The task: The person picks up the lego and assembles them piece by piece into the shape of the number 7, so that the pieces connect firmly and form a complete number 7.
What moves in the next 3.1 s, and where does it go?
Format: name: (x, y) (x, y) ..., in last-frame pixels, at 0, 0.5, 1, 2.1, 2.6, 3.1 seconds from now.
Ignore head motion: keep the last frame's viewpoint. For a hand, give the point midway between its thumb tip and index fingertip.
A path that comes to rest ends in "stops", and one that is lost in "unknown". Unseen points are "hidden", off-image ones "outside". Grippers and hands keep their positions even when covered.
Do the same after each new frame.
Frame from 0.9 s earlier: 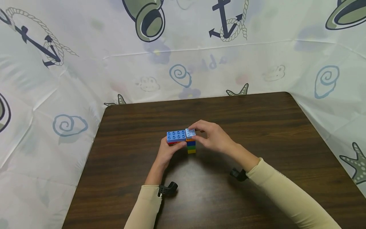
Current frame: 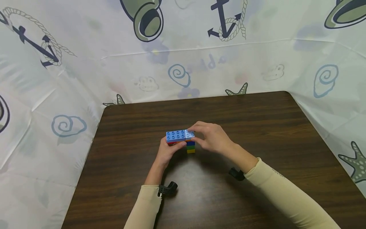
multicolored lego number 7 assembly: (185, 137) (184, 137) (184, 137) (189, 135) (197, 135) (199, 137)
left hand: (179, 139) (184, 133) (184, 133) (171, 134) (174, 132) (177, 136)
right hand: (185, 136) (185, 136) (185, 135) (190, 132) (195, 127) (198, 130)

